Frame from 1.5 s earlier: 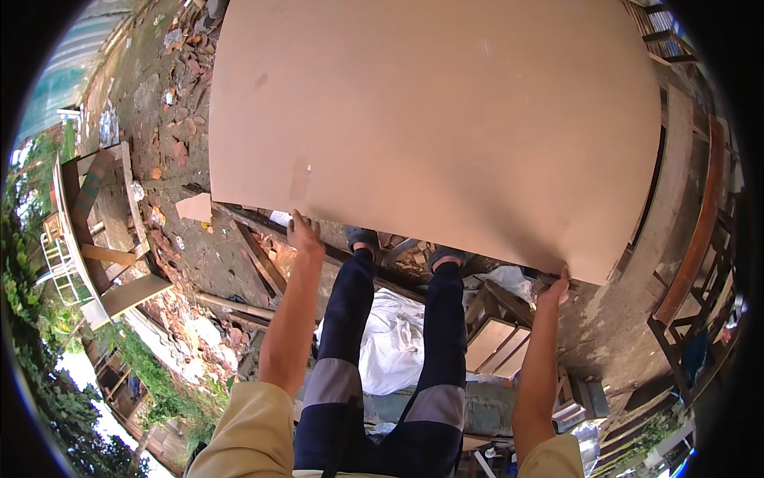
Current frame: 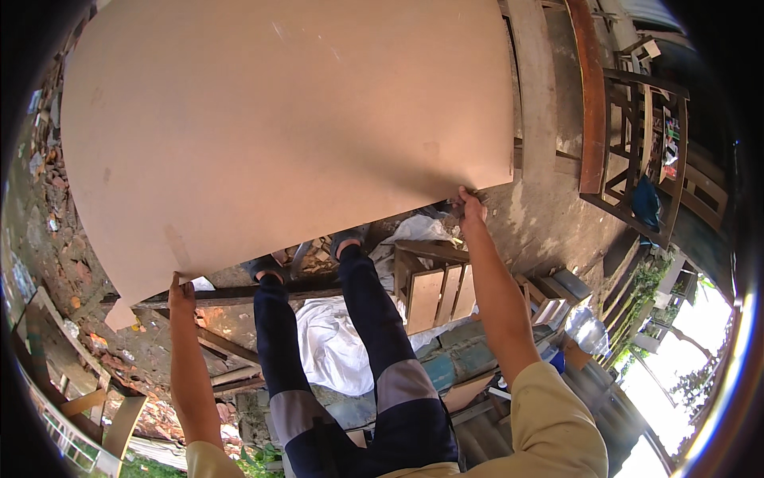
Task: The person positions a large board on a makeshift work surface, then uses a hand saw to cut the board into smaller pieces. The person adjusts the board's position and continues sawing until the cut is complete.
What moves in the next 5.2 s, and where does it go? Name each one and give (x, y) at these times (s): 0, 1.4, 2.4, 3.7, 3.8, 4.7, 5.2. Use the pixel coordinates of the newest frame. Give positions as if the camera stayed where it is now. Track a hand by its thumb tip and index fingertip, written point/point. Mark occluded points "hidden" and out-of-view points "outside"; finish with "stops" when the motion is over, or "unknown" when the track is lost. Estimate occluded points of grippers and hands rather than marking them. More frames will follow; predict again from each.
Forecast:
large brown board: (286, 119) (279, 75) (279, 75) (279, 75) (279, 75) (217, 103) (198, 121)
hand saw with wooden handle: hidden (466, 218) (451, 205) (132, 198) (136, 210) (146, 202) (149, 200)
left hand: (178, 274)/(180, 271) (401, 111)/(399, 44) (370, 195)/(329, 147) (277, 206)/(238, 201) (275, 214)/(242, 206) (159, 270)/(169, 265) (165, 272)/(173, 265)
right hand: (459, 186)/(461, 188) (456, 204)/(456, 208) (428, 194)/(440, 201) (188, 233)/(155, 220) (194, 241)/(160, 231) (198, 238)/(171, 227) (202, 238)/(180, 228)

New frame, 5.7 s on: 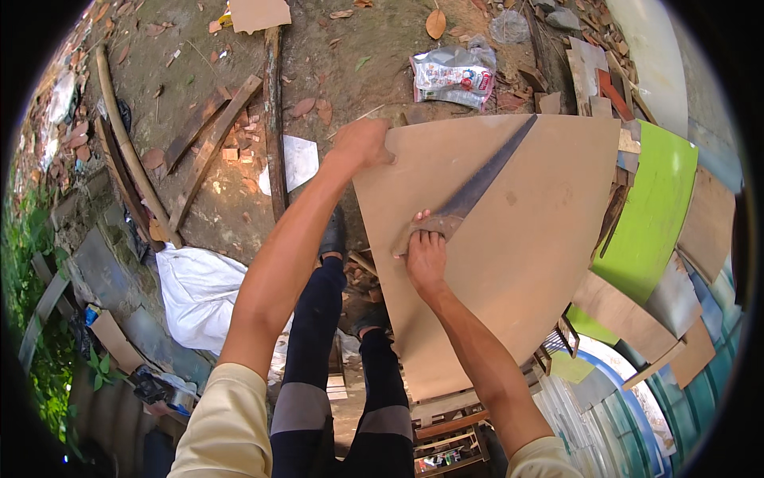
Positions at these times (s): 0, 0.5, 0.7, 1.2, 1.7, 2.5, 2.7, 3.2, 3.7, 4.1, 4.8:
large brown board: (489, 245) (483, 243) (485, 241) (485, 243) (480, 239) (425, 239) (425, 239) (425, 239) (450, 248) (478, 249) (499, 243)
hand saw with wooden handle: (464, 198) (465, 203) (466, 203) (468, 208) (471, 209) (469, 207) (480, 196) (477, 199) (471, 199) (475, 199) (482, 203)
left hand: (388, 160)/(383, 132) (391, 162)/(378, 154) (386, 161)/(373, 156) (382, 177)/(379, 165) (397, 194)/(369, 178) (406, 189)/(374, 181) (406, 188)/(376, 178) (403, 190)/(373, 181) (386, 175)/(358, 152) (378, 174)/(371, 161) (411, 218)/(408, 211)
right hand: (403, 251)/(417, 223) (399, 257)/(415, 229) (402, 253)/(418, 221) (403, 256)/(418, 237) (408, 256)/(423, 241) (432, 252)/(460, 233) (456, 245)/(489, 234) (452, 246)/(496, 226) (431, 268)/(454, 242) (427, 271)/(451, 253) (431, 272)/(450, 257)

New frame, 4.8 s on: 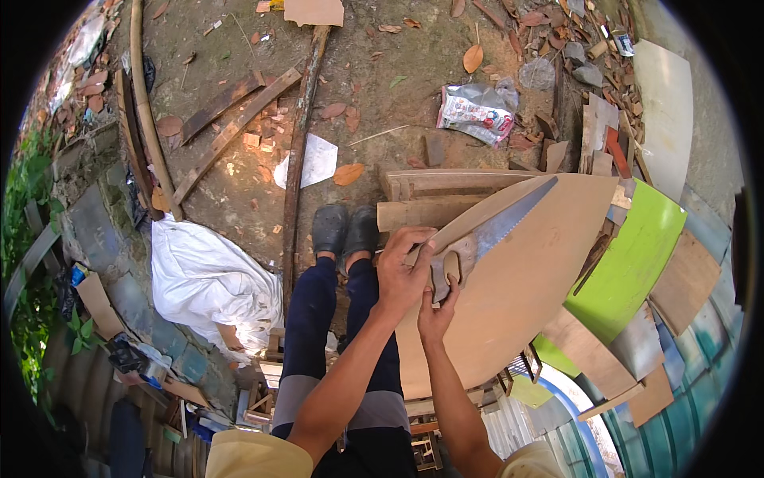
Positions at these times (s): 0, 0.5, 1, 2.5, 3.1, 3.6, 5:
large brown board: (501, 281) (482, 270) (474, 258) stops
hand saw with wooden handle: (483, 237) (490, 243) (526, 245) (413, 241) (414, 243) (417, 243) (401, 232)
left hand: (430, 245)/(429, 238) (395, 219)/(373, 202) (401, 209)/(379, 195) (393, 191)/(386, 189) (387, 190)/(384, 188) (386, 187)/(384, 186) (376, 188)/(377, 187)
right hand: (428, 288)/(446, 278) (438, 276)/(458, 279) (498, 287)/(530, 271) (463, 314)/(430, 271) (442, 314)/(420, 270) (457, 312)/(426, 267) (441, 292)/(409, 249)

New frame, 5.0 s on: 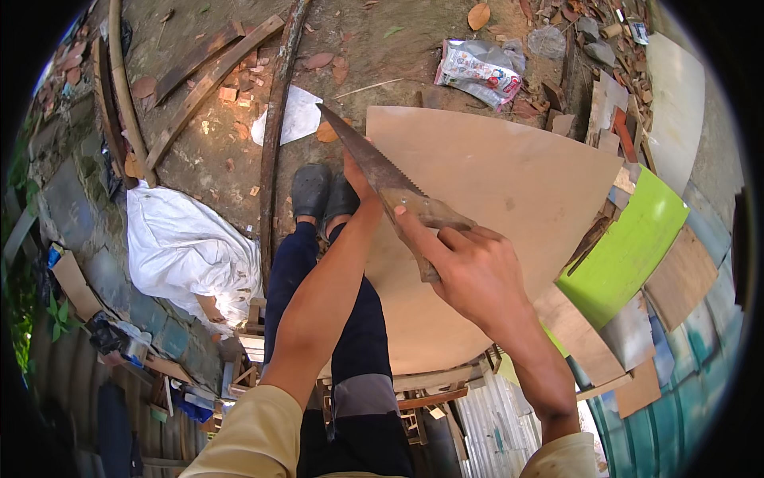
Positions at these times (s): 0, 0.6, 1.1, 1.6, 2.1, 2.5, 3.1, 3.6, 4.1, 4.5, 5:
hand saw with wooden handle: (394, 189) (413, 195) (405, 182) (396, 173) (390, 161) (388, 159) (378, 163) (411, 184) (401, 177) (387, 170) (388, 167)
left hand: (368, 143)/(368, 143) (375, 146)/(370, 144) (370, 147)/(368, 140) (373, 147)/(373, 149) (381, 152)/(375, 150) (372, 151)/(376, 154) (367, 149)/(372, 146) (378, 148)/(374, 145) (377, 150)/(376, 148) (369, 151)/(371, 149) (367, 156)/(371, 155)
right hand: (439, 266)/(403, 210) (462, 280)/(427, 218) (454, 259)/(424, 209) (449, 241)/(418, 195) (441, 219)/(413, 173) (434, 217)/(403, 172) (416, 237)/(388, 186) (456, 260)/(426, 209) (444, 241)/(417, 196) (433, 238)/(401, 190) (428, 240)/(399, 192)

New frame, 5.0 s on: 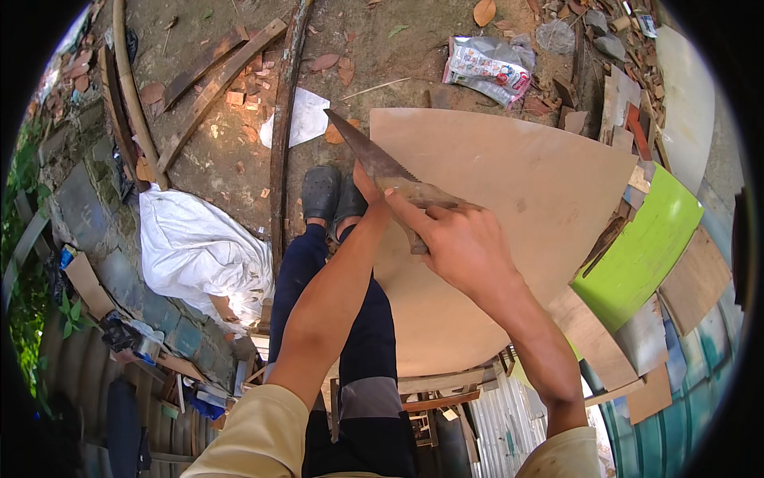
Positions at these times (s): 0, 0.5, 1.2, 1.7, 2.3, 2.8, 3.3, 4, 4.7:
hand saw with wooden handle: (382, 168) (372, 149) (375, 160) (515, 185) (571, 241) (577, 236) (581, 242) (549, 252) (551, 249)
left hand: (369, 156)/(374, 154) (375, 159)/(381, 154) (361, 155)/(360, 150) (412, 156)/(381, 122) (468, 232)/(496, 171) (464, 231)/(486, 168) (472, 224)/(504, 176) (386, 204)/(338, 163) (468, 217)/(471, 149)
right hand: (428, 242)/(394, 194) (416, 214)/(382, 168) (413, 232)/(389, 183) (473, 263)/(500, 243) (507, 244)/(540, 235) (518, 238)/(549, 228) (525, 238)/(553, 230) (493, 238)/(522, 236) (487, 241)/(519, 235)

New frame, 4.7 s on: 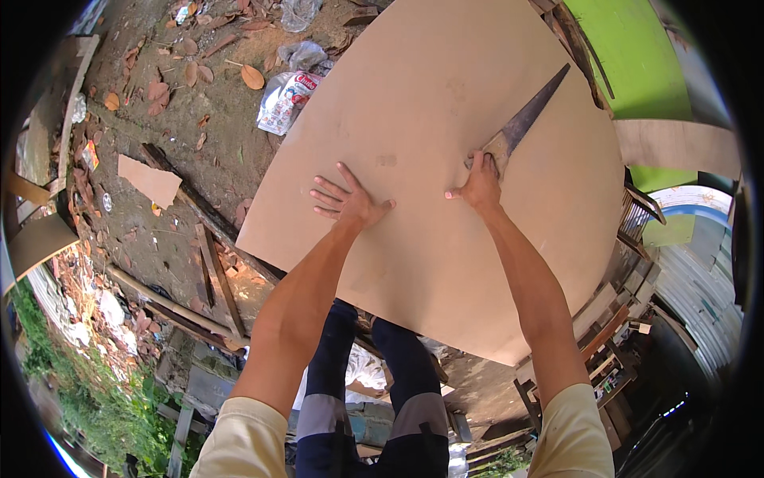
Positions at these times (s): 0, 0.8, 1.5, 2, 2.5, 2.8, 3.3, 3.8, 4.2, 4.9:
hand saw with wooden handle: (513, 129) (517, 100) (477, 27) (470, 27) (450, 19) (453, 10) outside outside outside (439, 25)
left hand: (395, 203)/(333, 166) (396, 209)/(339, 175) (394, 220)/(336, 197) (399, 185)/(344, 188) (392, 42)/(365, 36) (401, 38)/(392, 37) (407, 12)/(412, 33) (409, 10)/(416, 26) (403, 32)/(397, 39) (379, 25)/(371, 31)
right hand: (448, 194)/(470, 156) (463, 163)/(481, 129) (463, 113)/(464, 74) (454, 111)/(454, 74) (460, 104)/(454, 69) (480, 84)/(471, 58) (443, 21)/(437, 6) outside outside (464, 51)/(456, 31)

